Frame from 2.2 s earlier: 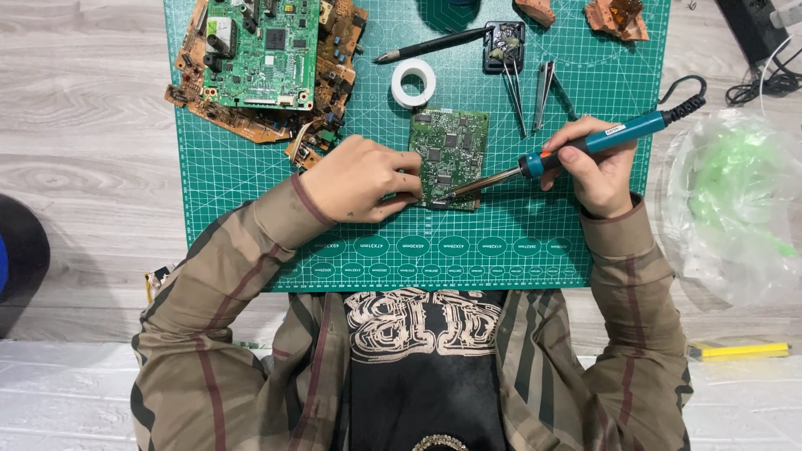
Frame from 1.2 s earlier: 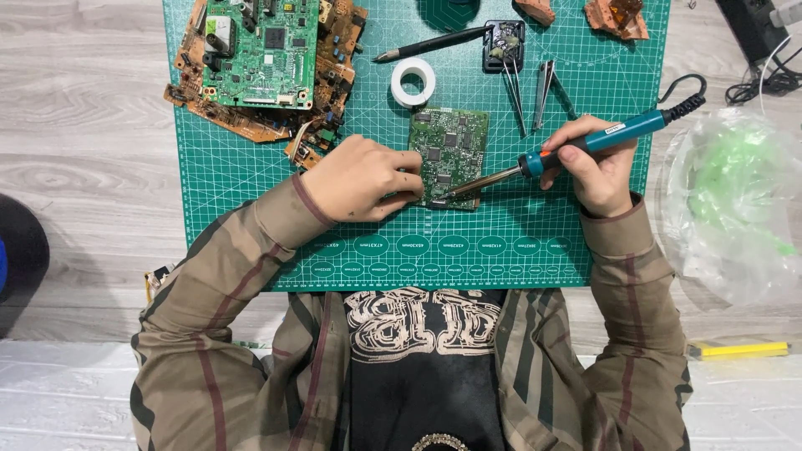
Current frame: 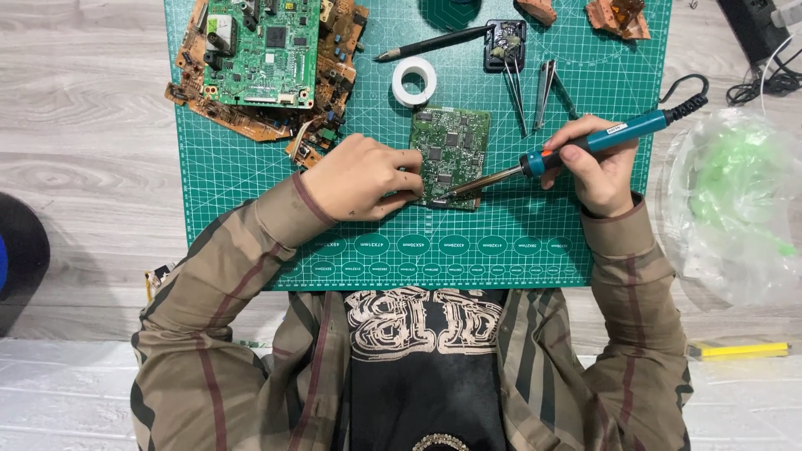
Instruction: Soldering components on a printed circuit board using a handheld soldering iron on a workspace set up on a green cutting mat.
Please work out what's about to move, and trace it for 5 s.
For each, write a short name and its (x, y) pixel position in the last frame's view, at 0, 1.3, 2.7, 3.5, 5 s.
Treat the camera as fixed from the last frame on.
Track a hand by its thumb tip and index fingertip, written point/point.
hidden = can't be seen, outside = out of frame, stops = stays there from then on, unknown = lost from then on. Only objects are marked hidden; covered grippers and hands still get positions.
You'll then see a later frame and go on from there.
teal soldering iron: (556, 157) (556, 156) (612, 122) (622, 67) (617, 64)
left hand: (409, 191)/(408, 195) (408, 193)/(410, 195) (415, 158)/(408, 156) (416, 141)/(414, 142) (417, 126)/(427, 123)
right hand: (563, 150)/(547, 148) (569, 148)/(554, 147) (638, 110)/(622, 110) (658, 79)/(648, 63) (656, 65)/(634, 54)

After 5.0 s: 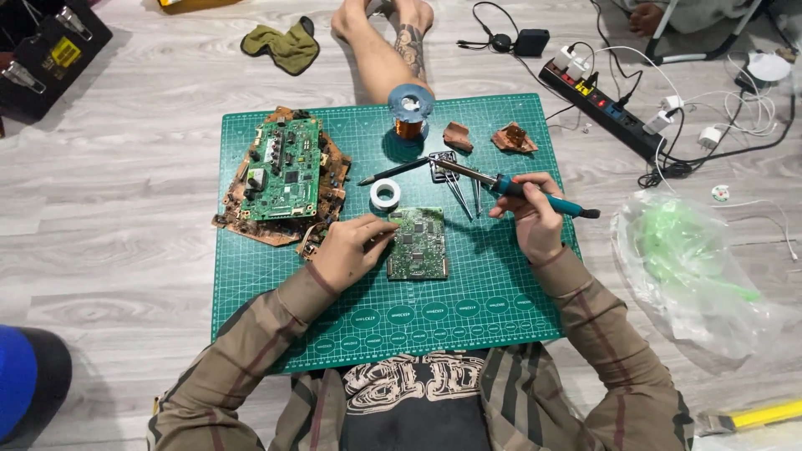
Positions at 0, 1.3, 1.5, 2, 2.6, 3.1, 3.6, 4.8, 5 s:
teal soldering iron: (510, 187) (507, 181) (505, 180) (503, 184) (502, 186) (505, 186) (509, 185) (516, 190) (527, 191)
small green circuit board: (417, 243) (418, 235) (418, 235) (416, 235) (416, 243) (412, 250) stops
right hand: (531, 183)/(517, 180) (530, 176)/(515, 173) (527, 177)/(513, 175) (525, 180)/(512, 178) (521, 183)/(510, 180) (527, 183)/(514, 180) (531, 183)/(518, 179) (546, 187)/(532, 185) (559, 190)/(545, 185)

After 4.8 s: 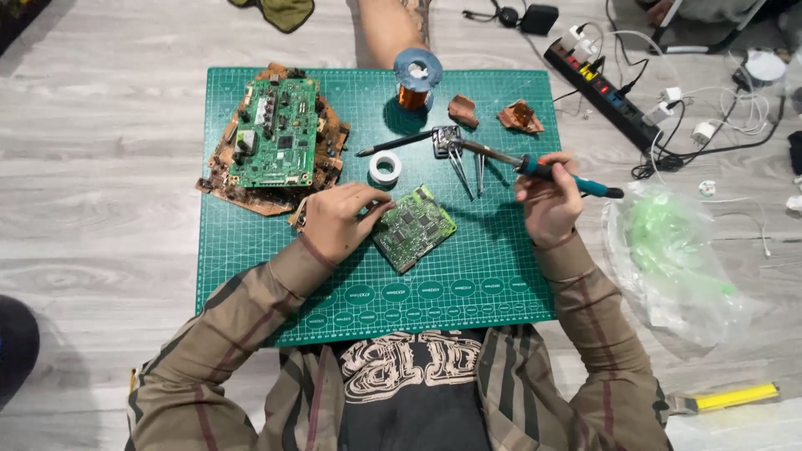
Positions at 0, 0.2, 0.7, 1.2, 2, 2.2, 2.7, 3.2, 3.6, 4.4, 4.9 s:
teal soldering iron: (530, 164) (542, 166) (528, 183) (527, 187) (531, 190) (530, 189) (551, 188) (558, 184) (551, 188) (543, 192) (542, 193)
small green circuit board: (412, 228) (417, 228) (415, 237) (415, 240) (415, 245) (414, 241) (415, 235) (429, 250) (431, 264) (430, 264) (427, 258)
left hand: (393, 201)/(389, 201) (396, 199)/(392, 198) (389, 208)/(389, 209) (385, 212)/(385, 212) (377, 237)/(376, 237) (379, 228)/(380, 227) (387, 222)/(388, 216) (402, 254)/(408, 246) (385, 281)/(415, 261) (406, 265)/(419, 234) (406, 261)/(421, 230)
right hand: (564, 163)/(548, 160) (577, 167)/(561, 161) (547, 167)/(528, 174) (547, 169)/(529, 179) (554, 173)/(537, 180) (555, 172)/(536, 181) (584, 178)/(564, 184) (595, 181)/(574, 182) (586, 183)/(566, 184) (574, 184)/(556, 188) (574, 186)/(556, 188)

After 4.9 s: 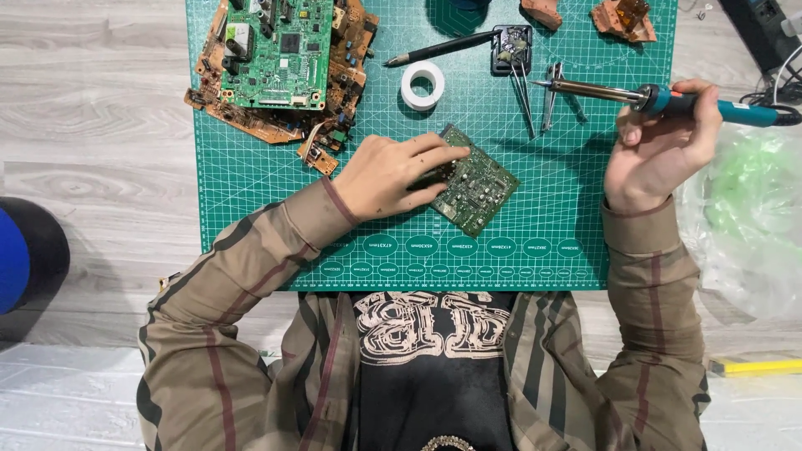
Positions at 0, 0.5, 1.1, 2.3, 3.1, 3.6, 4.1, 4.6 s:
teal soldering iron: (659, 100) (657, 100) (661, 102) (651, 121) stops
left hand: (441, 182)/(466, 145) (440, 177)/(465, 147) (443, 183)/(463, 148) (444, 182)/(453, 158) (442, 186)/(450, 153) (411, 150)/(424, 126) (417, 156)/(431, 124) (416, 173)/(431, 128)
right hand: (719, 97)/(685, 94) (717, 97)/(684, 95) (720, 100)/(687, 95) (706, 106)/(676, 111) stops

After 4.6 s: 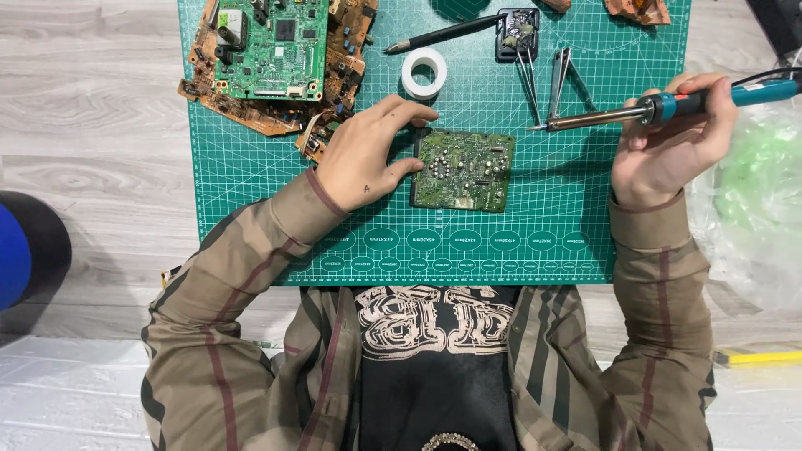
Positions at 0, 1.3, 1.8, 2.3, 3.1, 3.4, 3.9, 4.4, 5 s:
teal soldering iron: (665, 108) (646, 109) (617, 116) (645, 117) stops
left hand: (416, 164)/(432, 118) (424, 168)/(440, 120) (421, 163)/(431, 115) (414, 155)/(427, 114) (408, 151)/(419, 103) (409, 152)/(419, 96) (408, 152)/(420, 99) (409, 151)/(421, 103) (410, 151)/(417, 107)
right hand: (730, 90)/(695, 92) (707, 82)/(672, 97) (655, 100)/(631, 99) (691, 89)/(673, 97) (685, 88)/(676, 93) stops

